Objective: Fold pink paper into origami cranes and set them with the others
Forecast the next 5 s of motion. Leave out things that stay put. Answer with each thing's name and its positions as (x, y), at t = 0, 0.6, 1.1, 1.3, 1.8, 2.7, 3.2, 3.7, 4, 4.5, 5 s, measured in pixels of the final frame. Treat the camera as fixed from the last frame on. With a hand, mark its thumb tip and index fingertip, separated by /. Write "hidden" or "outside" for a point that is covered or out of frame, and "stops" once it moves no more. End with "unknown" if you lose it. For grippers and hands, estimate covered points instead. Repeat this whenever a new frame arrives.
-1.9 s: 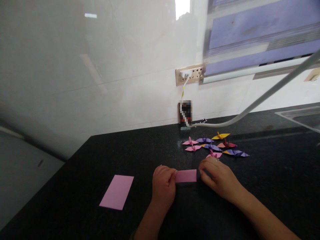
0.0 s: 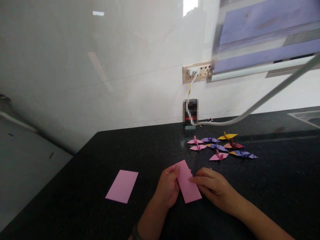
pink folded origami paper: (186, 181) (186, 182) (186, 175) (189, 175) (190, 175) (192, 178) (193, 179) (193, 180) (194, 184) (190, 181) (190, 181)
left hand: (180, 165)/(186, 165) (180, 166)/(186, 166) (184, 168)/(190, 167) (188, 171)/(193, 167) (192, 175)/(193, 169) (192, 174)/(196, 172) (193, 174)/(197, 174) (192, 175)/(197, 175) (192, 177)/(195, 180) (187, 173)/(189, 177) (187, 173)/(189, 178)
right hand: (199, 186)/(189, 181) (199, 188)/(188, 185) (196, 181)/(196, 188) (197, 175)/(199, 185) (197, 176)/(200, 186) (198, 172)/(197, 175) (199, 171)/(199, 177) (199, 172)/(198, 177) (197, 177)/(197, 181) (202, 173)/(198, 184) (197, 175)/(196, 181)

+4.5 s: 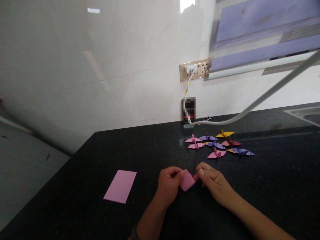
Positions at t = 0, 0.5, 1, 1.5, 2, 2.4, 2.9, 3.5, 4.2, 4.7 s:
pink folded origami paper: (187, 180) (187, 180) (186, 180) (194, 181) (194, 184) (193, 182) (192, 182) (192, 182) (192, 181) (191, 186)
left hand: (184, 171)/(186, 176) (184, 172)/(186, 177) (183, 172)/(186, 175) (188, 176)/(188, 180) (190, 178)/(191, 182) (189, 178)/(191, 181) (189, 178)/(191, 181) (188, 177)/(189, 181) (186, 175)/(188, 180) (188, 177)/(190, 182)
right hand: (199, 171)/(195, 183) (194, 174)/(193, 179) (194, 176)/(197, 184) (200, 173)/(200, 178) (196, 179)/(196, 182) (195, 177)/(195, 181) (196, 178)/(195, 183) (196, 178)/(194, 179) (196, 174)/(195, 180) (193, 177)/(194, 185)

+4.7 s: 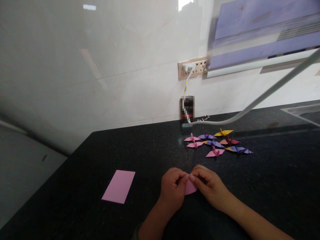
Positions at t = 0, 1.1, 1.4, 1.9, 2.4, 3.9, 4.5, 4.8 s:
pink folded origami paper: (190, 185) (189, 180) (192, 188) (184, 177) (192, 180) (192, 184) (189, 185) (186, 183)
left hand: (187, 176)/(189, 182) (183, 173)/(185, 178) (188, 177)/(189, 184) (178, 169)/(180, 172) (187, 173)/(188, 181) (184, 172)/(189, 168) (185, 175)/(189, 172) (182, 175)/(186, 175)
right hand: (192, 177)/(193, 185) (197, 173)/(192, 174) (193, 177)/(193, 185) (194, 176)/(197, 185) (193, 175)/(193, 183) (195, 176)/(198, 186) (193, 173)/(196, 185) (193, 190)/(190, 169)

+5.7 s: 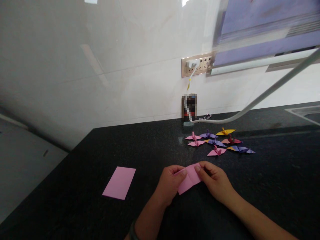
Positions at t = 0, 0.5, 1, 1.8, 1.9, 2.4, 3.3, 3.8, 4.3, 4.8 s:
pink folded origami paper: (189, 178) (189, 179) (188, 179) (183, 180) (183, 180) (183, 180) (186, 168) stops
left hand: (187, 171)/(189, 174) (186, 170)/(188, 173) (185, 170)/(189, 172) (185, 170)/(186, 172) (185, 170)/(186, 171) (184, 170)/(187, 172) (192, 176)/(190, 166) (197, 180)/(196, 176) (198, 179)/(196, 177) (196, 174)/(196, 177)
right hand: (197, 168)/(195, 172) (198, 169)/(195, 172) (197, 172)/(193, 171) (199, 181)/(187, 177) (198, 182)/(186, 178) (198, 183)/(187, 181) (195, 168)/(195, 175) stops

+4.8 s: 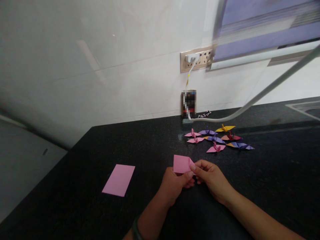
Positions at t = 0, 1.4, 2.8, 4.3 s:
pink folded origami paper: (183, 165) (188, 170) (179, 162) (190, 171)
left hand: (194, 171)/(194, 175) (194, 177)/(195, 182) (186, 168)/(187, 171) (195, 179)/(196, 183)

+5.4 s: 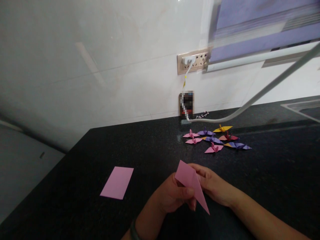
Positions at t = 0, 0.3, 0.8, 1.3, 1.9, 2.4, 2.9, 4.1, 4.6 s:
pink folded origami paper: (191, 181) (200, 199) (194, 172) (188, 170) (188, 175) (186, 175) (187, 174) (180, 177) (180, 176)
left hand: (194, 192)/(198, 192) (200, 214)/(209, 203) (185, 171)/(187, 182) (184, 168)/(186, 171) (183, 168)/(184, 172) (181, 167)/(183, 172) (182, 168)/(186, 169) (180, 167)/(183, 169) (179, 167)/(182, 168)
right hand: (194, 176)/(184, 170) (203, 212)/(185, 184) (199, 174)/(195, 170) (191, 172)/(191, 175) (191, 170)/(193, 174) (190, 171)/(192, 177) (191, 168)/(192, 171) (193, 181)/(182, 175) (192, 181)/(181, 174)

